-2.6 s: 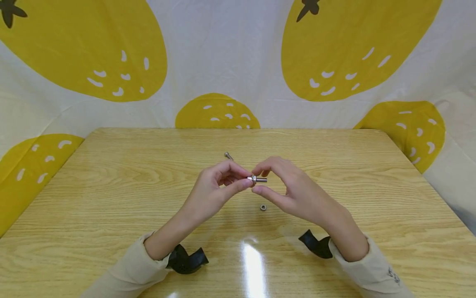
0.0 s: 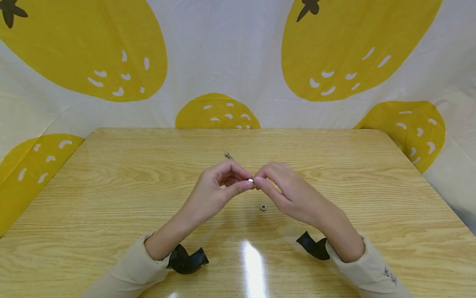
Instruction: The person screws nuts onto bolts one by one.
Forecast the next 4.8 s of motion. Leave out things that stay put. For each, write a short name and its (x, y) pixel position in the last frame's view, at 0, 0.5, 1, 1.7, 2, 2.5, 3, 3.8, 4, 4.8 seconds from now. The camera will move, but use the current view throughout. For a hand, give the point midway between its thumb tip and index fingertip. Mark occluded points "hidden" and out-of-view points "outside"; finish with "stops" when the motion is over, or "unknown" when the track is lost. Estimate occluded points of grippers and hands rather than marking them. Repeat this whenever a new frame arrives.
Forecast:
silver bolt: (252, 180) (258, 180) (257, 179) (258, 180) (257, 180) (248, 176) (238, 193) (235, 198) stops
silver hex nut: hidden (253, 180) (253, 178) (253, 180) (253, 180) (245, 176) (236, 192) (232, 198) stops
left hand: (251, 183) (250, 182) (249, 181) (250, 182) (250, 183) (241, 179) (233, 194) (226, 195) (220, 175) (227, 158)

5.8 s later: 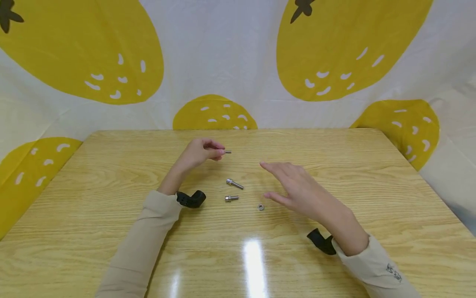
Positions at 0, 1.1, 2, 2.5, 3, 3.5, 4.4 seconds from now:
silver bolt: (225, 151) (246, 178) (247, 175) (251, 180) (253, 182) (251, 180) (249, 178)
silver hex nut: (261, 207) hidden hidden (267, 178) (264, 180) (263, 177) (260, 176)
left hand: (223, 152) (240, 177) (243, 180) (246, 185) (249, 187) (247, 185) (247, 182)
right hand: (263, 182) (259, 212) (269, 210) (264, 182) (261, 178) stops

